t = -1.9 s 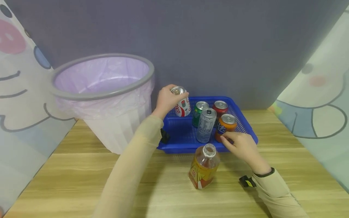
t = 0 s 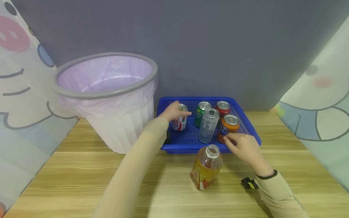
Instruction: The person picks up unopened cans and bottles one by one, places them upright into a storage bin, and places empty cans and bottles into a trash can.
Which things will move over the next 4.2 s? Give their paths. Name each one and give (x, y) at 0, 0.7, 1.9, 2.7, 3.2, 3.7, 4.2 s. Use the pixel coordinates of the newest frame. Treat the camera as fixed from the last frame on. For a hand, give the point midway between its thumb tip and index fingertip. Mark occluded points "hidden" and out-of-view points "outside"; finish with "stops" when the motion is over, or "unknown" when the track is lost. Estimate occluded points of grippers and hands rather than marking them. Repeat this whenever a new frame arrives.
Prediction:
left hand: (184, 107) (185, 107) (191, 107) (136, 97) (110, 91) (106, 91) (107, 91)
right hand: (228, 143) (228, 143) (229, 143) (229, 143) (228, 142) (225, 143) (219, 159)

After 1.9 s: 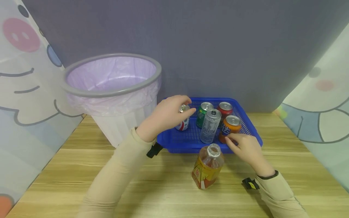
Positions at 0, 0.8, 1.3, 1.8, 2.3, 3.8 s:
left hand: (193, 107) (141, 96) (116, 90) (112, 90) (113, 90) unknown
right hand: (230, 143) (230, 143) (230, 142) (226, 143) (220, 158) unknown

